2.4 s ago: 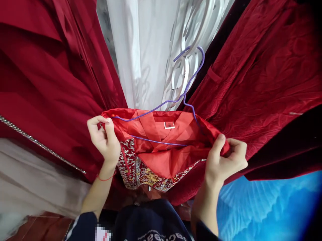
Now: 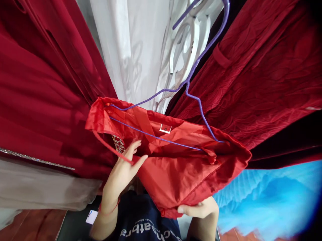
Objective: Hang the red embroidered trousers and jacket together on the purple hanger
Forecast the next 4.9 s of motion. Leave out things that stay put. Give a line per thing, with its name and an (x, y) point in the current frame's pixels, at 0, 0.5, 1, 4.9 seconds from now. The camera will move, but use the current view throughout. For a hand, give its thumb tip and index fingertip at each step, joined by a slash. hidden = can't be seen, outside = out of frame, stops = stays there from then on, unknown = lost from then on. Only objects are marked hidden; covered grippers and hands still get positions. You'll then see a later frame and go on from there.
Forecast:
red embroidered trousers: (169, 161) (164, 165) (153, 149) (146, 144)
left hand: (144, 155)/(142, 141) (149, 187)/(160, 186) (141, 163)/(146, 163) (93, 149)/(91, 135)
right hand: (180, 207)/(177, 204) (210, 220)/(199, 204) (179, 174)/(180, 158) (140, 147)/(141, 145)

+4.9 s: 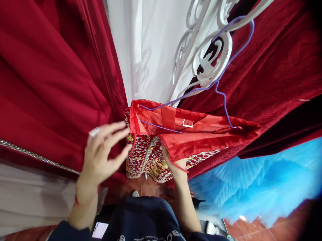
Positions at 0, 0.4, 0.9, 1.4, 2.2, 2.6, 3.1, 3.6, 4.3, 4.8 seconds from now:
red embroidered trousers: (169, 142) (169, 148) (167, 151) (173, 152) (173, 142) (174, 143) (175, 144) (174, 142) (173, 142) (176, 141)
left hand: (127, 148)/(129, 133) (152, 120)/(153, 120) (168, 122)/(165, 117) (167, 123)/(178, 105) (167, 119)/(170, 117) (167, 120)/(172, 117) (166, 120)/(173, 115) (166, 119)/(171, 115) (167, 119)/(170, 116) (169, 121)/(170, 117)
right hand: (163, 145)/(163, 143) (191, 133)/(183, 124) (177, 120)/(175, 118) (181, 118)/(181, 123) (152, 152)/(153, 149) (153, 151)/(153, 156) (160, 159)/(163, 166) (165, 159)/(167, 165) (167, 150)/(167, 159) (170, 147)/(170, 155)

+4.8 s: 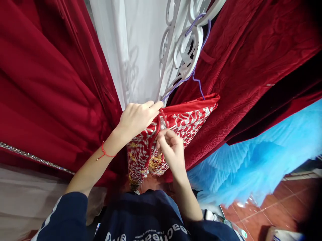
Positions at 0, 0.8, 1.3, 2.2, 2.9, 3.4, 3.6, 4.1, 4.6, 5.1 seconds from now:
red embroidered trousers: (164, 129) (165, 130) (163, 127) (164, 125) (163, 127) (158, 135) (158, 133) (161, 130) (165, 126) (174, 129)
left hand: (157, 111)/(158, 108) (148, 131)/(146, 127) (159, 152)/(158, 134) (149, 140)/(144, 137) (150, 138)/(151, 136) (153, 141)/(154, 140) (152, 139)/(151, 137) (160, 141)/(161, 132) (159, 139)/(162, 139) (164, 146)/(164, 152)
right hand: (158, 134)/(158, 142) (155, 133)/(159, 126) (164, 139)/(163, 136) (151, 131)/(154, 135) (155, 131)/(153, 138) (162, 122)/(158, 129) (161, 119)/(157, 127) (167, 137)/(167, 139) (156, 150)/(156, 150) (194, 126)/(181, 117)

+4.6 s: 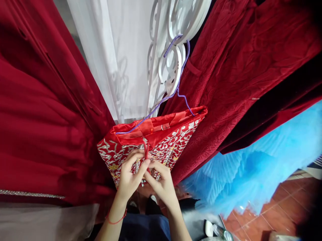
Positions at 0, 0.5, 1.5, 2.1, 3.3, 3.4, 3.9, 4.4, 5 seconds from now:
red embroidered trousers: (152, 143) (159, 149) (175, 150) (173, 151) (169, 145) (168, 147) (170, 148) (169, 146) (167, 139)
left hand: (145, 158)/(149, 158) (151, 165)/(152, 170) (163, 171)/(156, 164) (158, 174)/(157, 169) (151, 176)/(157, 181) (142, 179)/(149, 185) (123, 188)/(131, 203) (125, 178)/(131, 191) (141, 159)/(142, 157)
right hand: (142, 170)/(142, 171) (176, 152)/(161, 141) (172, 177)/(166, 168) (160, 167)/(150, 155) (168, 163)/(165, 158) (168, 165)/(164, 158) (187, 148)/(186, 151) (184, 136)/(180, 139) (151, 151)/(157, 155)

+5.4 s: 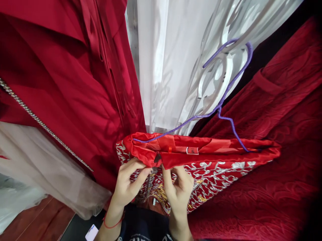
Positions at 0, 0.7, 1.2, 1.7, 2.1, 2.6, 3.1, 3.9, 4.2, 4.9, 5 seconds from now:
red embroidered trousers: (189, 167) (181, 172) (191, 171) (190, 169) (193, 170) (192, 171) (182, 175) (187, 190) (196, 188) (194, 188) (192, 190)
left hand: (147, 168)/(150, 173) (138, 180)/(141, 188) (113, 185)/(137, 185) (159, 190)/(157, 181) (156, 185)/(149, 185) (152, 174)/(153, 175) (135, 152)/(131, 152) (128, 159)/(126, 156) (145, 171)/(133, 163) (149, 170)/(141, 162) (150, 174)/(143, 165)
right hand: (165, 167)/(164, 176) (186, 165)/(180, 174) (156, 166)/(160, 174) (161, 189)/(158, 193) (157, 179)/(147, 174) (157, 171)/(153, 168) (177, 160)/(174, 159) (183, 178)/(184, 170) (160, 161)/(156, 153) (159, 161)/(154, 155) (160, 161)/(155, 156)

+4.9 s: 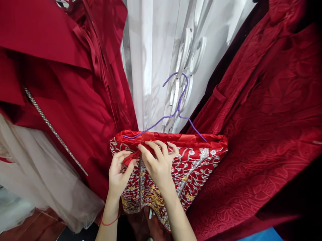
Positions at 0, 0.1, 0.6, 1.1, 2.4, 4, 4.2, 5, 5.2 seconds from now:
red embroidered trousers: (169, 171) (168, 173) (166, 170) (164, 173) (173, 175) outside stops
left hand: (135, 160)/(130, 154) (136, 163)/(131, 157) (123, 164)/(119, 155) (129, 143)/(128, 132) (124, 131)/(123, 133) unknown
right hand: (143, 151)/(138, 146) (144, 151)/(139, 147) (142, 149)/(139, 142) (198, 143)/(206, 134) (224, 141)/(223, 141) unknown

